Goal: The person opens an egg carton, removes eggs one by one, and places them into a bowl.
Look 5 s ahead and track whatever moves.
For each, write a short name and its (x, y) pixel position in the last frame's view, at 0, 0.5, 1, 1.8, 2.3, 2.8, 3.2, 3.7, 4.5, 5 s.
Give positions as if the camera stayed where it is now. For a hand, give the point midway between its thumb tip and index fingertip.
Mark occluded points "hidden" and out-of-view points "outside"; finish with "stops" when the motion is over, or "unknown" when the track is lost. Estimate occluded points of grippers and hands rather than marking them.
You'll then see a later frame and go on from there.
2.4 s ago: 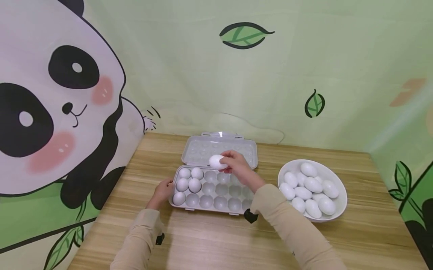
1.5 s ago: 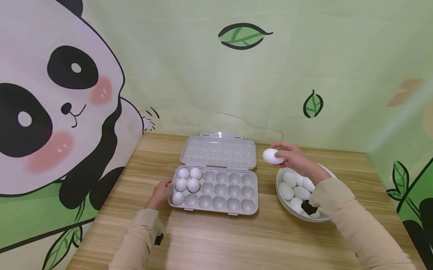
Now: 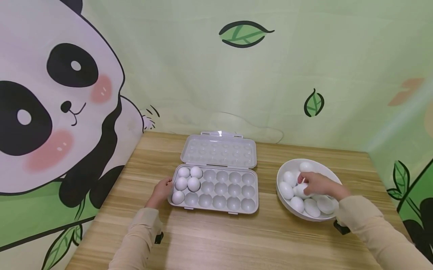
right hand: (293, 184) (294, 188) (295, 191) (295, 192) (294, 191) (294, 179) (275, 168) (235, 169) (202, 176) (194, 178)

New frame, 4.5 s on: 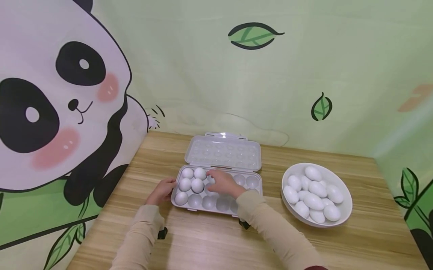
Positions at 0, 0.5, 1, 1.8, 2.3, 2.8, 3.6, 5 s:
white egg: (198, 185) (198, 185) (197, 185) (196, 186) (201, 174) (225, 156) (293, 155) (294, 194)
right hand: (206, 177) (198, 179) (196, 181) (196, 182) (201, 170) (223, 155) (285, 152) (286, 189)

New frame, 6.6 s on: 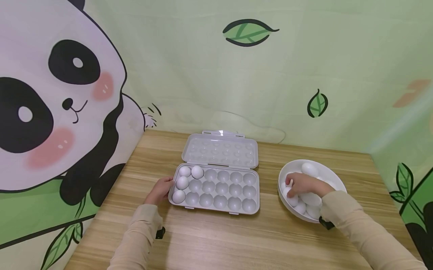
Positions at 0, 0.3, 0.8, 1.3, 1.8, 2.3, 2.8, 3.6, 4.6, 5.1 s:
white egg: (198, 172) (198, 172) (198, 172) (198, 172) (198, 172) (195, 173) (196, 172) (196, 172) (199, 166) (207, 153)
right hand: (279, 186) (268, 171) (227, 166) (205, 168) (197, 167) (193, 172) (193, 176) (194, 173) (197, 161) (207, 149)

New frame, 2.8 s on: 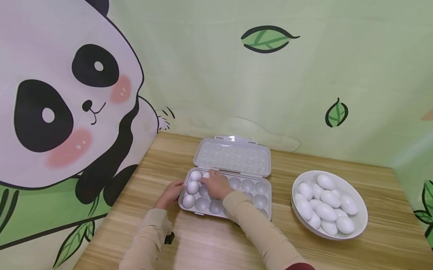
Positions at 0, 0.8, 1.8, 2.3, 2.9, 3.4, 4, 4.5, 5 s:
white egg: (206, 177) (206, 176) (210, 171) (219, 159) (258, 155) (301, 164) (319, 185) (316, 191) (313, 193)
right hand: (204, 180) (204, 177) (209, 166) (220, 154) (256, 150) (294, 159) (308, 179) (304, 185) (302, 187)

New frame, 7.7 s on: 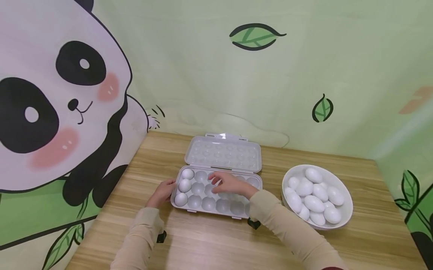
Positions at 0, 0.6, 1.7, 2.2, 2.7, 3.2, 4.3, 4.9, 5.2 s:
white egg: (181, 200) (181, 200) (180, 199) (180, 199) (180, 198) (182, 196) (196, 178) (219, 165) (247, 154)
right hand: (209, 181) (189, 190) (182, 195) (182, 194) (181, 195) (183, 192) (195, 172) (217, 160) (243, 151)

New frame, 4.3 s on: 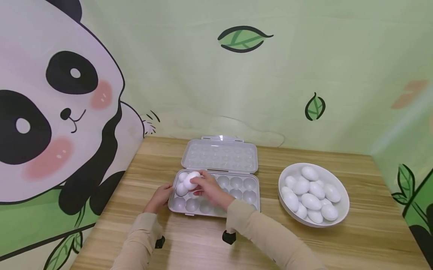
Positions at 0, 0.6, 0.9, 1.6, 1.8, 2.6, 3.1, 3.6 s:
white egg: (192, 181) (214, 167) (241, 155) (292, 151) (298, 154) (296, 165) (294, 169) (292, 171)
right hand: (191, 174) (212, 162) (237, 152) (282, 148) (287, 150) (285, 163) (286, 166) (286, 168)

